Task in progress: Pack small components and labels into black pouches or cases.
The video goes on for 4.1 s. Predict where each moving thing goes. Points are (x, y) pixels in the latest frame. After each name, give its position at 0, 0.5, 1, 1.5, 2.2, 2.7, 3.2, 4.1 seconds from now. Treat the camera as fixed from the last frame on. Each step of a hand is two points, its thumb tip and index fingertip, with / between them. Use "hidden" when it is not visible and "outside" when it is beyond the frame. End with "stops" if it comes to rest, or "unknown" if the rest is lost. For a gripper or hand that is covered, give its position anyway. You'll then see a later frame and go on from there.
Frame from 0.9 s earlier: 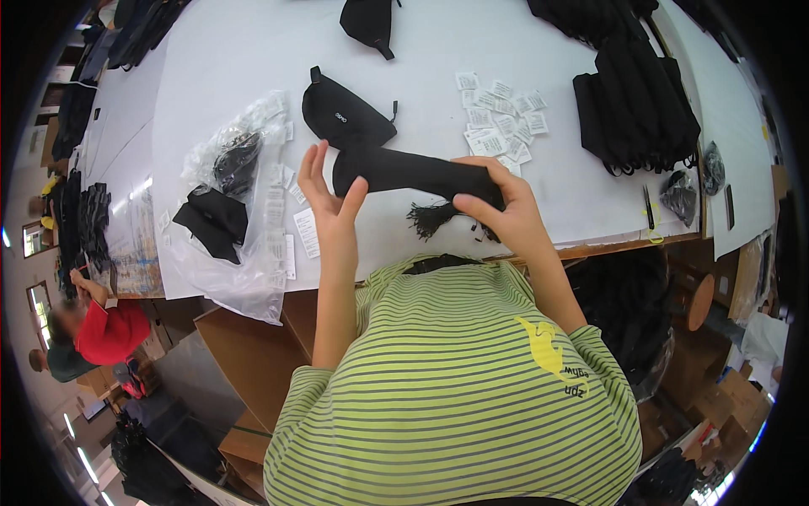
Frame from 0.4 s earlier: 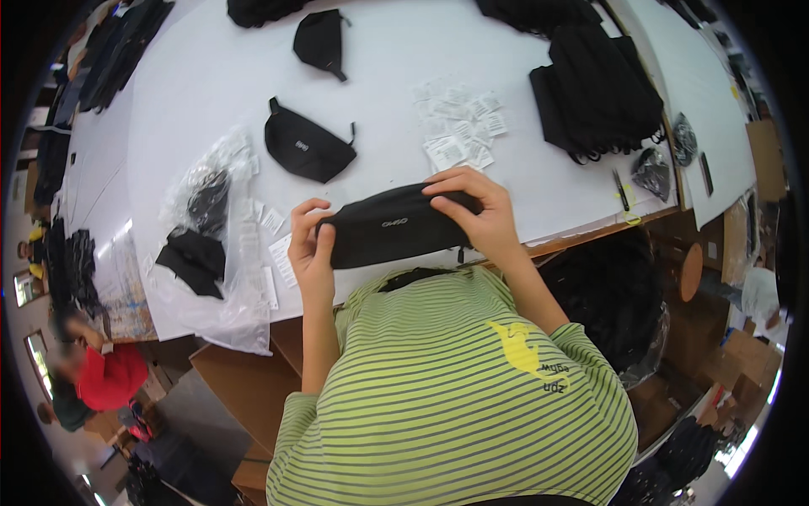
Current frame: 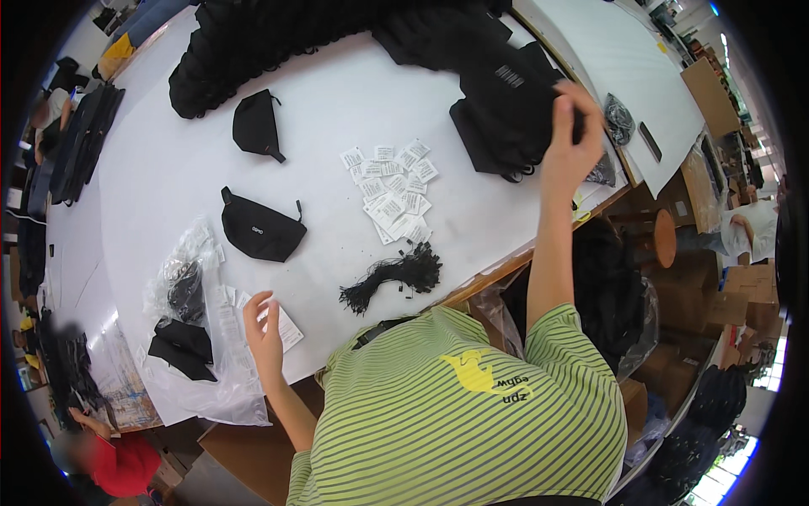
white and black printed hang tag cards: (286, 330) (272, 326) (279, 324) (298, 312) (309, 311) (293, 314) (290, 325) (315, 319)
thin black tag string: hidden hidden hidden (336, 275) (335, 280) hidden hidden (339, 292)
left hand: (274, 302)/(269, 294) (283, 339)/(244, 333) (278, 335)/(264, 331) (317, 313)/(293, 297) (326, 307)/(310, 294) (308, 305)/(294, 293) (299, 315)/(290, 307) (329, 314)/(316, 301)
right hand: (559, 97)/(561, 92) (513, 106)/(512, 97) (347, 286)/(351, 279) (336, 277)/(336, 273) (351, 277)/(334, 271) (341, 286)/(332, 279) (355, 309)/(348, 309) (339, 296)/(340, 290)

